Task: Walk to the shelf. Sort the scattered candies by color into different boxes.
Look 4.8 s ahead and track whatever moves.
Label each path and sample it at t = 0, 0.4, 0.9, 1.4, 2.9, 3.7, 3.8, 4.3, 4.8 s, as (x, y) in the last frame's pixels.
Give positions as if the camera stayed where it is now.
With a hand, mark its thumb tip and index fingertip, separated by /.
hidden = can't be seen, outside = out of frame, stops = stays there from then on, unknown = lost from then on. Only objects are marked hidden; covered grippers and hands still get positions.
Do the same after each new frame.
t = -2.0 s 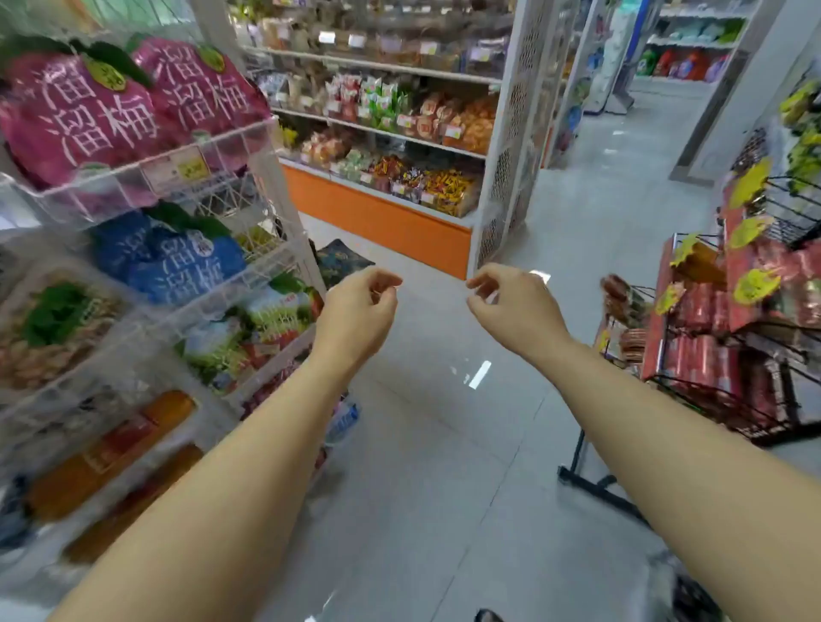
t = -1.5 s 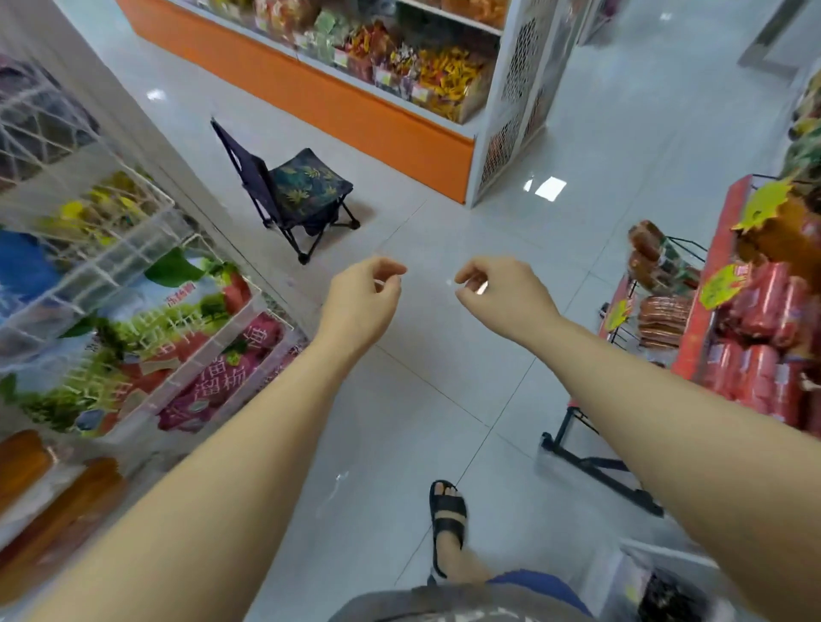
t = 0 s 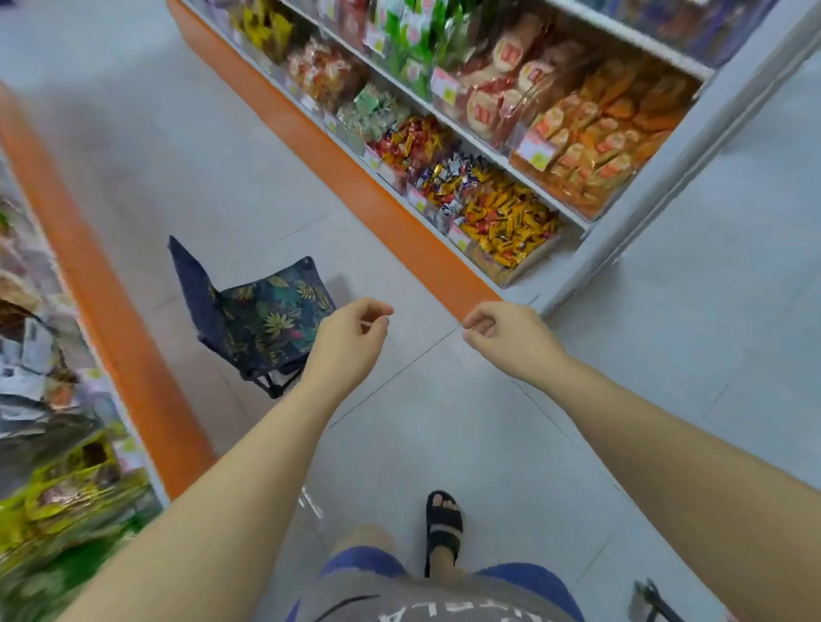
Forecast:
left hand: (379, 312)/(393, 309) (351, 202)/(362, 199) (343, 93)/(352, 93) (369, 26)/(375, 30) (414, 148)/(423, 139) (424, 160)/(435, 145) stops
right hand: (466, 327)/(463, 325) (425, 221)/(423, 219) (405, 113)/(407, 117) (402, 56)/(400, 60) (428, 173)/(435, 172) (448, 192)/(454, 189) (446, 195)/(452, 191) stops

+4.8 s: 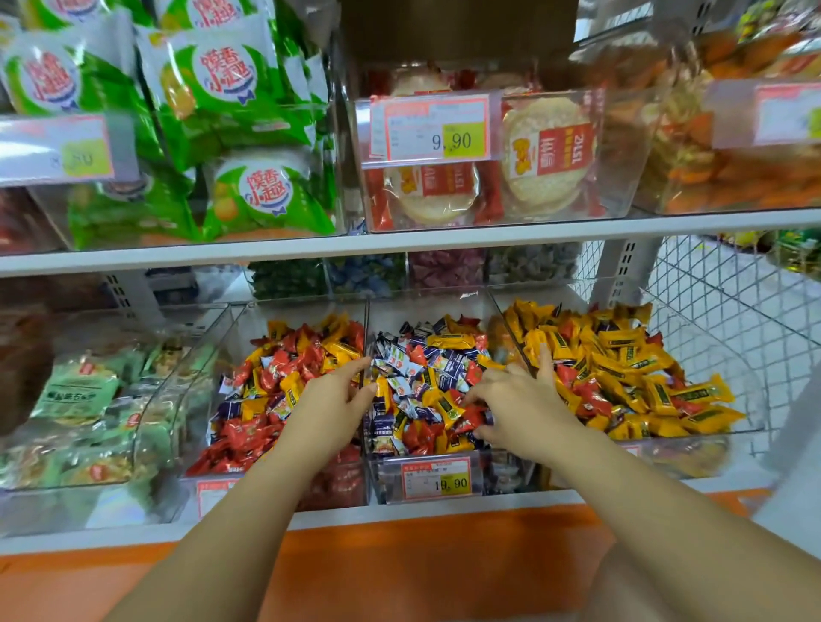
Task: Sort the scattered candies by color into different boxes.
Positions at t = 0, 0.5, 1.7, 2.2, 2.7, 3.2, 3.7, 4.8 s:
red wrapped candy: (421, 435) (421, 435) (421, 435) (421, 435) (421, 432) (419, 394) hidden hidden
left hand: (375, 378)/(372, 344) (375, 378)/(376, 352) (344, 371)/(361, 350) (355, 369)/(374, 349) (355, 375)/(375, 349) (336, 374)/(353, 350) (275, 356)/(288, 337) (364, 369)/(374, 353)
right hand: (467, 421)/(462, 389) (452, 406)/(442, 382) (402, 403)/(391, 386) (448, 387)/(440, 379) (416, 441)/(392, 407) (411, 400)/(404, 391) (323, 351)/(313, 326) (403, 368)/(395, 345)

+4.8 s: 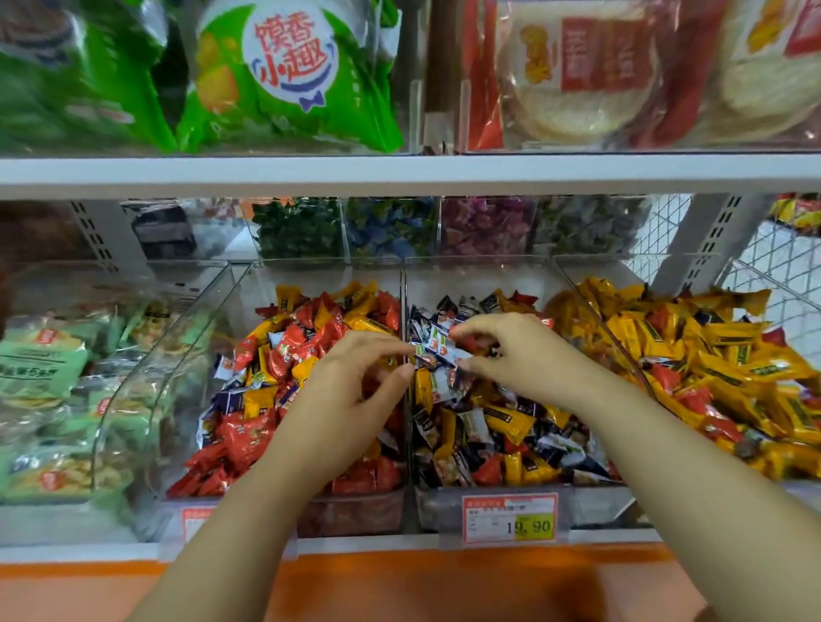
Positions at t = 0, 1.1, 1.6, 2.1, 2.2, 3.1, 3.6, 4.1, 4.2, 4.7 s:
red wrapped candy: (470, 344) (369, 314) hidden hidden hidden hidden hidden hidden hidden hidden
red wrapped candy: hidden hidden (544, 330) (544, 330) (544, 330) (541, 318) (539, 333) (552, 311) (553, 304) (354, 327)
left hand: (413, 365)/(425, 342) (335, 333)/(347, 314) (419, 339)/(435, 317) (536, 307)/(548, 292) (542, 308)/(553, 292) (538, 312)/(528, 308) (542, 342)/(542, 336) (555, 311)/(544, 308) (556, 303)/(549, 300) (369, 329)/(357, 314)
right hand: (455, 360)/(442, 328) (388, 306)/(367, 288) (585, 325)/(567, 305) (602, 338)/(595, 315) (601, 337)/(594, 315) (602, 332)/(593, 309) (601, 333)/(592, 309) (598, 332)/(590, 312) (600, 331)/(589, 313) (574, 346)/(562, 327)

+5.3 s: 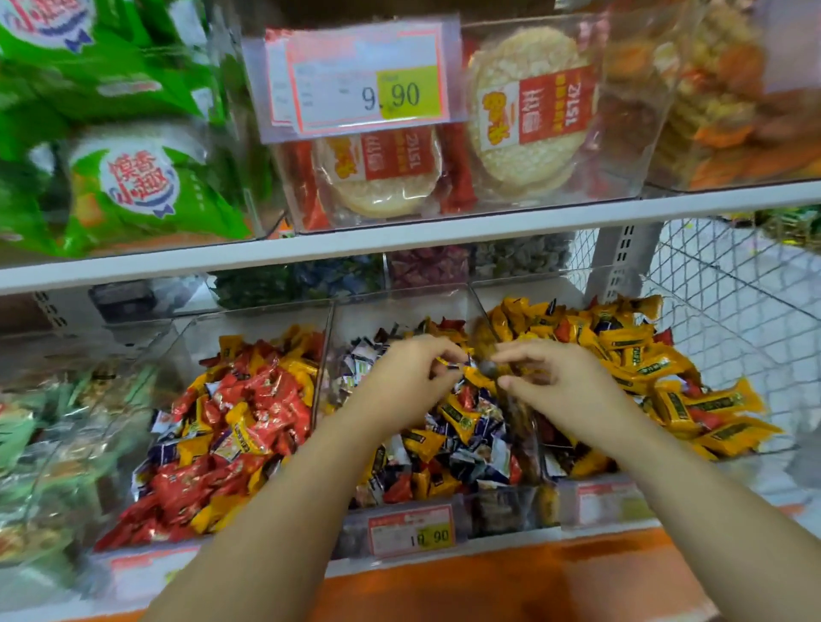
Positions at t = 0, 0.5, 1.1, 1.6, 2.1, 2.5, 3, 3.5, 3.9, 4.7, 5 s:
red wrapped candy: (467, 396) (456, 408) (457, 322) (453, 324) (366, 329) (263, 397) hidden hidden hidden hidden hidden
red wrapped candy: (514, 469) (514, 469) (514, 469) (514, 469) (514, 469) (514, 469) (514, 469) (514, 469) (505, 464) (510, 465) (511, 447)
left hand: (462, 368)/(471, 356) (454, 413)/(464, 403) (456, 319)/(454, 317) (457, 316)/(451, 327) (360, 334)/(356, 323) (264, 405)/(262, 387) (467, 431)/(481, 418) (456, 437)/(471, 420) (506, 463)/(513, 431) (517, 480)/(518, 463) (517, 463)/(521, 445)
right hand: (499, 378)/(486, 357) (496, 380)/(484, 358) (500, 351)/(494, 333) (497, 349)/(491, 335) (477, 363)/(474, 347) (472, 377)/(470, 363) (516, 405)/(499, 391) (530, 418)/(510, 409) (529, 418)/(509, 408) (529, 417)/(510, 407) (525, 412)/(509, 403)

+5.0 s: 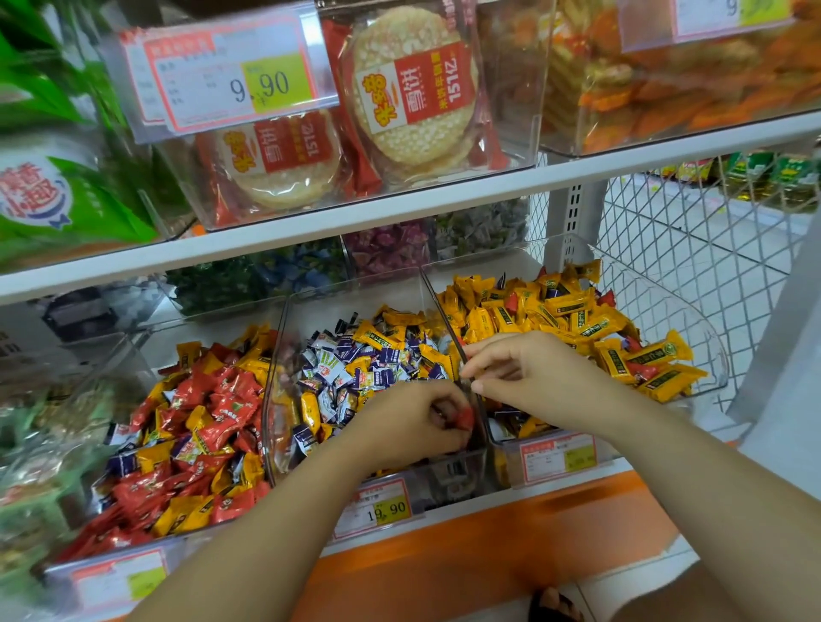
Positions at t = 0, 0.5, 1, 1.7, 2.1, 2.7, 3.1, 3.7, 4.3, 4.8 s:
red wrapped candy: (460, 417) (324, 372) (303, 394) (199, 395) (147, 404) hidden hidden hidden hidden hidden
red wrapped candy: hidden (442, 438) (439, 436) (307, 388) hidden hidden hidden hidden hidden hidden
red wrapped candy: (358, 471) (358, 471) (358, 471) (358, 471) (358, 471) (354, 456) (231, 372) hidden hidden hidden
red wrapped candy: hidden hidden hidden hidden hidden hidden hidden (394, 448) (385, 415) (215, 373)
left hand: (467, 432)/(470, 414) (331, 378)/(336, 365) (309, 395)/(317, 381) (214, 396)/(218, 375) (167, 435)/(169, 395) (256, 416)/(271, 384) (158, 396)/(172, 376) (258, 399)/(274, 379) (258, 394)/(276, 377) (167, 393)/(185, 377)
right hand: (468, 382)/(454, 376) (419, 381)/(404, 366) (442, 425)/(437, 412) (322, 391)/(316, 387) (240, 398)/(223, 389) (347, 453)/(350, 451) (220, 371)/(213, 369) (393, 457)/(368, 446) (378, 419)/(342, 391) (229, 372)/(208, 363)

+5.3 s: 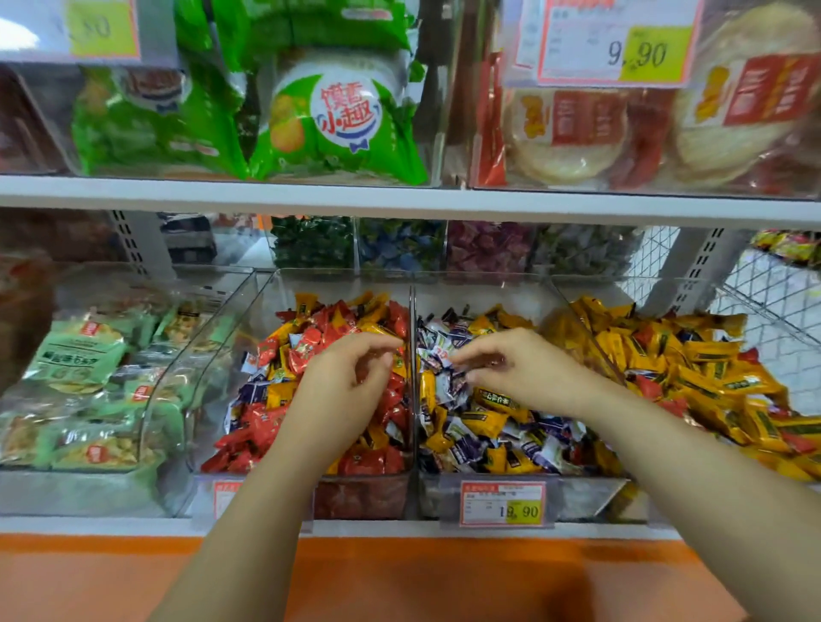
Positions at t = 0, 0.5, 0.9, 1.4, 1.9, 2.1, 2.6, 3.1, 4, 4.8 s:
red wrapped candy: hidden hidden hidden (466, 380) (466, 380) (466, 380) (454, 392) (459, 387) (445, 386) (382, 307)
left hand: (390, 353)/(408, 340) (405, 351)/(424, 340) (404, 354)/(425, 341) (405, 352)/(426, 338) (405, 357)/(426, 341) (404, 356)/(426, 340) (402, 359)/(422, 343) (383, 352)/(404, 338) (408, 360)/(428, 345) (345, 325)/(363, 313)
right hand: (462, 375)/(441, 357) (489, 368)/(476, 353) (467, 392)/(449, 378) (505, 344)/(493, 340) (506, 398)/(492, 376) (488, 406)/(494, 395) (452, 396)/(464, 391) (459, 381)/(471, 377) (431, 397)/(420, 367) (395, 313)/(385, 291)

